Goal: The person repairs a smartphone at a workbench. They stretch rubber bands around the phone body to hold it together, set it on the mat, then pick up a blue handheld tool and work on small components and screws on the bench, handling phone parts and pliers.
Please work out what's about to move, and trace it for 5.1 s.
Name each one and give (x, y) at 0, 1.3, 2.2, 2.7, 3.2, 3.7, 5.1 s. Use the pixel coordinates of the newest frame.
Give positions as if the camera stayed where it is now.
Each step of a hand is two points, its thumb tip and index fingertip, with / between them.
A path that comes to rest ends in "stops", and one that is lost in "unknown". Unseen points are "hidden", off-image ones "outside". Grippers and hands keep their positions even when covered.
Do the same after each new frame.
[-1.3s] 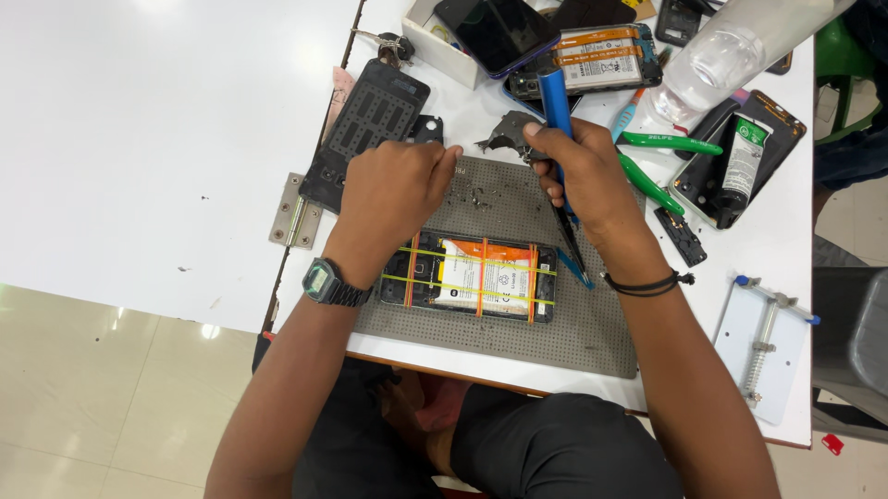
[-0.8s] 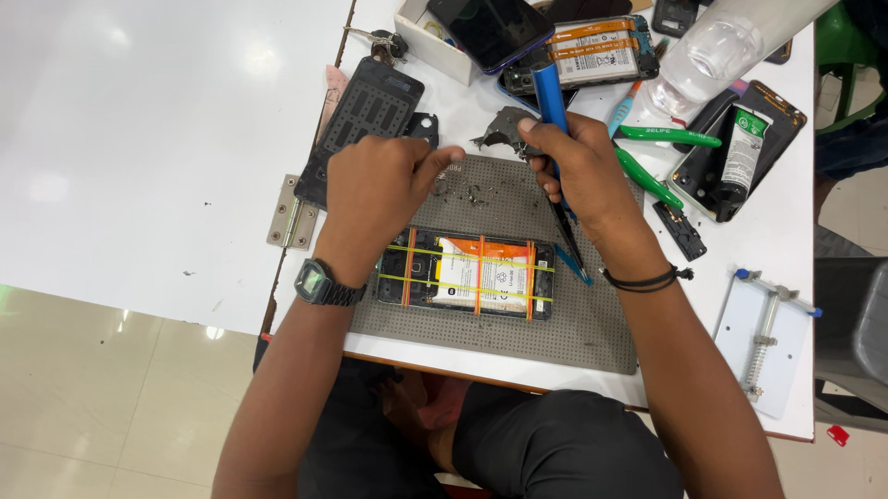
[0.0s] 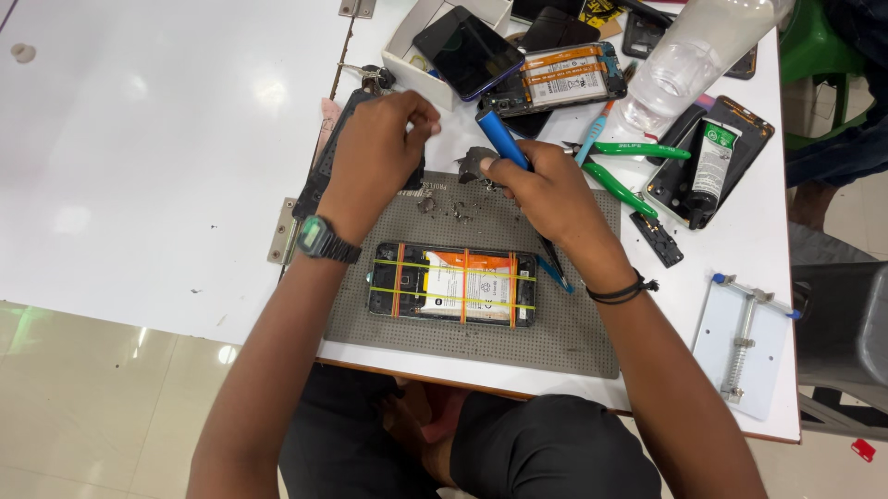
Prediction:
dark grey curved piece: (476, 164) (443, 125) (452, 131) (452, 128) (451, 119) (451, 118) (447, 126)
left hand: (437, 123)/(431, 118) (432, 146)/(429, 106) (441, 153)/(435, 124) (446, 147)/(431, 116) (448, 136)/(433, 112) (449, 135)/(434, 115) (443, 148)/(429, 122)
right hand: (488, 164)/(505, 189) (505, 155)/(507, 151) (498, 161)/(497, 159) (496, 158)/(498, 154) (497, 145)/(499, 145) (501, 146)/(501, 147) (482, 165)/(495, 160)

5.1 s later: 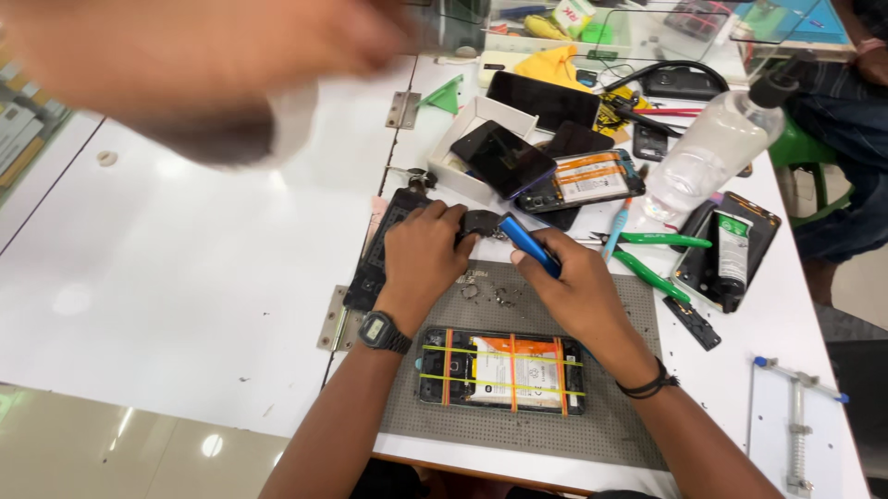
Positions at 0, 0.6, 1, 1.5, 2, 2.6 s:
blue handheld tool: (530, 245) (523, 248) (559, 228) (562, 237) stops
left hand: (473, 239)/(461, 217) (472, 238)/(463, 212) (466, 227)/(464, 213) (462, 285)/(472, 278) (457, 304)/(468, 292) (458, 279)/(466, 274)
right hand: (515, 257)/(524, 251) (510, 259)/(520, 248) (542, 234)/(536, 229) (546, 235)/(543, 229) (533, 240)/(550, 238) (533, 240)/(549, 240)

